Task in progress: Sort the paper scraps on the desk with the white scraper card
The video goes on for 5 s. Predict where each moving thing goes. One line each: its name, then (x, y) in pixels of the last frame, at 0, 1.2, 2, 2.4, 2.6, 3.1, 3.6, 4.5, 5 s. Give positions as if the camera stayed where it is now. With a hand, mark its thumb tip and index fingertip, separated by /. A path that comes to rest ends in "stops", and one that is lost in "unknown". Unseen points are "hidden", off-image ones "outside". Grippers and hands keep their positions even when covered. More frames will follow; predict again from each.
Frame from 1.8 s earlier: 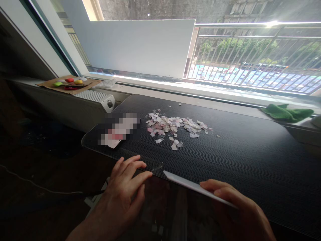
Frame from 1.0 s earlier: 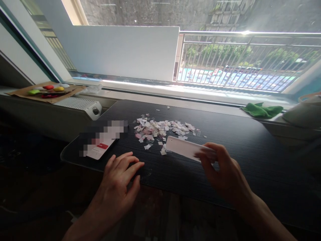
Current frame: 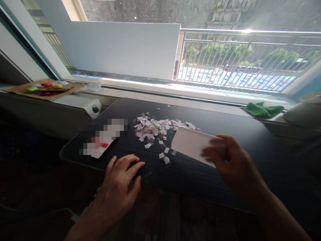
white scraper card: (197, 147) hidden (194, 187) (190, 177) (197, 181) (206, 174) (203, 163) (213, 165) (216, 173)
left hand: (137, 175)/(144, 164) (137, 176)/(144, 165) (139, 179)/(145, 167) (138, 179)/(145, 167) (138, 178)/(145, 167) (139, 178)/(148, 166) (148, 177)/(159, 168) (149, 185)/(163, 180) (161, 173)/(171, 165)

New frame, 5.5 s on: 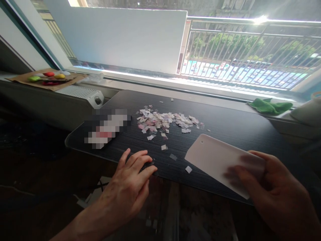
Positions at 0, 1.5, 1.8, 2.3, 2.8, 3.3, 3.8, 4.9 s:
white scraper card: (223, 164) (190, 136) (223, 156) (211, 154) (217, 165) (223, 166) (216, 166) (216, 168)
left hand: (144, 177)/(158, 172) (162, 155)/(168, 147) (152, 156)/(158, 150) (165, 178)/(175, 173) (169, 182)/(179, 177) (169, 183)/(179, 177) (167, 180)/(179, 176) (169, 181)/(180, 178)
right hand: (235, 166)/(240, 156) (199, 136)/(200, 124) (228, 149)/(231, 142) (220, 153)/(222, 151) (226, 163)/(229, 162) (235, 164)/(235, 161) (225, 161)/(224, 157) (226, 166)/(228, 164)

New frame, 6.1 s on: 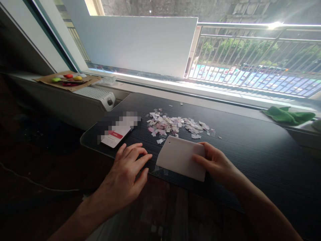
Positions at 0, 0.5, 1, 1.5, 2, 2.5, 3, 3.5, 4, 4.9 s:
white scraper card: (181, 158) (189, 168) (182, 167) (190, 145) (202, 146) (208, 139) (198, 133) (221, 156) (223, 157) (226, 155)
left hand: (144, 167)/(153, 158) (145, 167)/(154, 158) (143, 167)/(153, 158) (146, 164)/(155, 156) (148, 157)/(157, 150) (150, 155)/(158, 149) (150, 155)/(159, 149) (151, 157)/(159, 153) (147, 156)/(155, 150) (147, 157)/(157, 149)
right hand: (191, 156)/(191, 150) (199, 164)/(198, 161) (192, 162)/(192, 158) (198, 146)/(199, 138) (210, 147)/(210, 138) (216, 141)/(218, 131) (207, 135)/(207, 127) (228, 154)/(230, 148) (226, 157)/(229, 151) (231, 147)/(231, 142)

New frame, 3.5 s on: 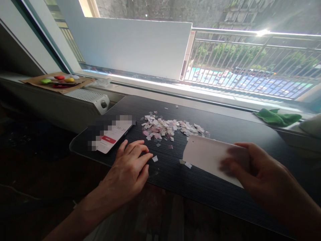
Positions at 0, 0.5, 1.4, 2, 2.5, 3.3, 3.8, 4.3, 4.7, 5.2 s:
white scraper card: (216, 159) (218, 161) (220, 158) (215, 165) (199, 158) (218, 178) (220, 168) (187, 136) (180, 138) (181, 132)
left hand: (145, 162)/(154, 158) (140, 162)/(150, 155) (141, 162)/(151, 154) (147, 168)/(156, 158) (145, 170)/(155, 159) (147, 171)/(157, 160) (146, 170)/(156, 160) (136, 166)/(148, 157) stops
right hand: (222, 158)/(224, 151) (220, 161)/(224, 154) (225, 151)/(225, 146) (220, 158)/(221, 155) (206, 154)/(205, 151) (227, 174)/(225, 168) (233, 170)/(230, 161) (195, 136)/(197, 133) (188, 137)/(191, 133) (187, 132)/(189, 129)

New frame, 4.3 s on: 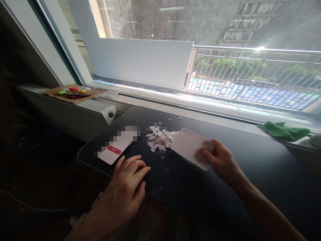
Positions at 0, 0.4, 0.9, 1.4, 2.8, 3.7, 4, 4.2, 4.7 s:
white scraper card: (192, 149) (184, 151) (186, 145) hidden (191, 165) (178, 173) (186, 174) (180, 174) (169, 182)
right hand: (200, 150)/(201, 146) (193, 151)/(195, 147) (192, 146)/(194, 142) unknown

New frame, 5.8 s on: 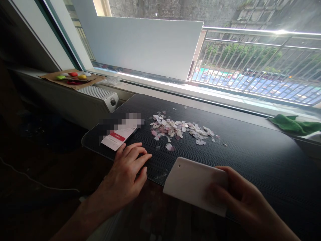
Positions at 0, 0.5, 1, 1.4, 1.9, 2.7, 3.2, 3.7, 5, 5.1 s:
white scraper card: (196, 185) (203, 154) (203, 144) (208, 151) (203, 144) (201, 143) (212, 143) (223, 155) (262, 205) (261, 196)
left hand: (143, 165)/(153, 157) (152, 162)/(162, 155) (159, 160)/(167, 155) (160, 159)/(167, 156) (165, 153)/(171, 148) (160, 154)/(166, 149) (166, 159)/(172, 153) (164, 164)/(169, 160) (159, 173)/(168, 163) (159, 173)/(167, 163)
right hand: (211, 178)/(209, 173) (212, 152)/(212, 147) (211, 147)/(214, 138) (217, 152)/(216, 144) (212, 144)/(212, 136) (209, 144)/(209, 136) (225, 146)/(225, 140) (233, 154)/(233, 147) (273, 197)/(267, 193) (275, 193)/(272, 190)

